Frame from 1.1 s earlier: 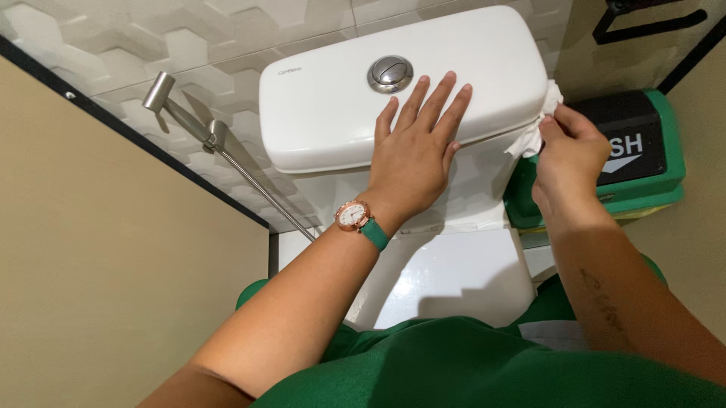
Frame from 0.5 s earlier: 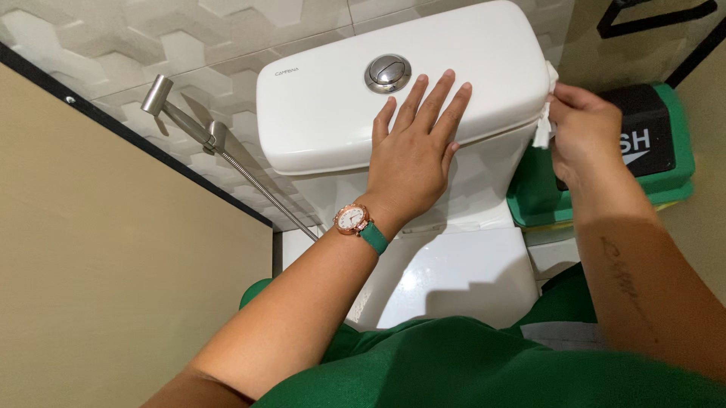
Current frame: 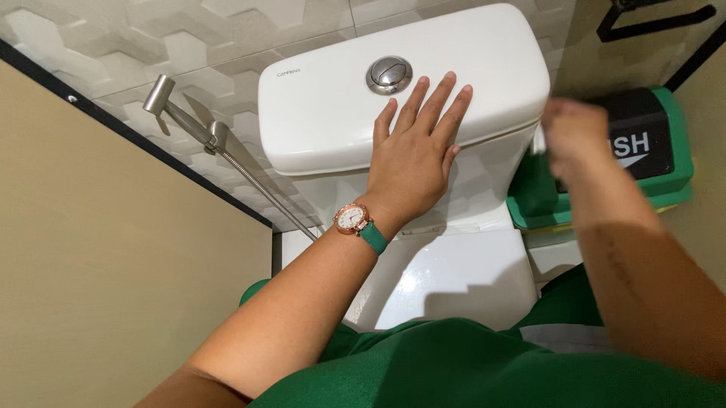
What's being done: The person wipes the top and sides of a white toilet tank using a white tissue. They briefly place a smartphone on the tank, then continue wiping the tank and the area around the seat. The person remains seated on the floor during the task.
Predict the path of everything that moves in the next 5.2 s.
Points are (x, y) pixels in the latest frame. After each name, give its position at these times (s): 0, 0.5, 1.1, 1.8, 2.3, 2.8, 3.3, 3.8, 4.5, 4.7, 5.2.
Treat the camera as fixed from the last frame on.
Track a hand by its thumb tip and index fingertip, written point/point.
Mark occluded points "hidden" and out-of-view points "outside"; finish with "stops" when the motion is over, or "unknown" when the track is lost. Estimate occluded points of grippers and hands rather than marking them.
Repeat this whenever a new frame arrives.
crumpled white tissue: (539, 138) (520, 179) (519, 176) (502, 181) (491, 183) (477, 185) (469, 186) (472, 180) (490, 180) (515, 149) (523, 161)
right hand: (546, 118)/(537, 114) (529, 157)/(525, 152) (521, 154)/(518, 150) (512, 183)/(516, 177) (489, 184)/(489, 179) (475, 185)/(473, 182) (461, 187)/(460, 181) (463, 184)/(458, 181) (499, 175)/(498, 173) (519, 151)/(521, 145) (532, 147)/(533, 143)

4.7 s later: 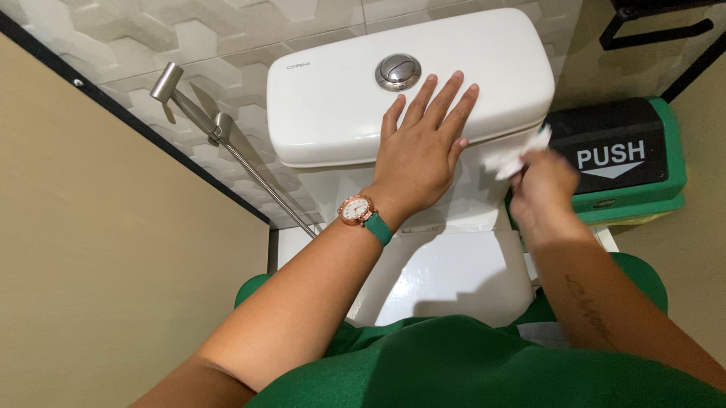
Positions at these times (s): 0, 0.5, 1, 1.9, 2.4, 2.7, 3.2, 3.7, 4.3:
crumpled white tissue: (517, 154) (524, 167) (513, 192) (546, 132) (549, 124) (517, 189) (530, 162) (511, 171) (489, 181)
right hand: (522, 156)/(523, 150) (535, 153)/(535, 149) (520, 176)/(521, 171) (549, 128)/(547, 115) (556, 121)/(552, 107) (526, 175)/(523, 167) (532, 132)/(529, 122) (534, 103)/(534, 98) (488, 188)/(488, 189)

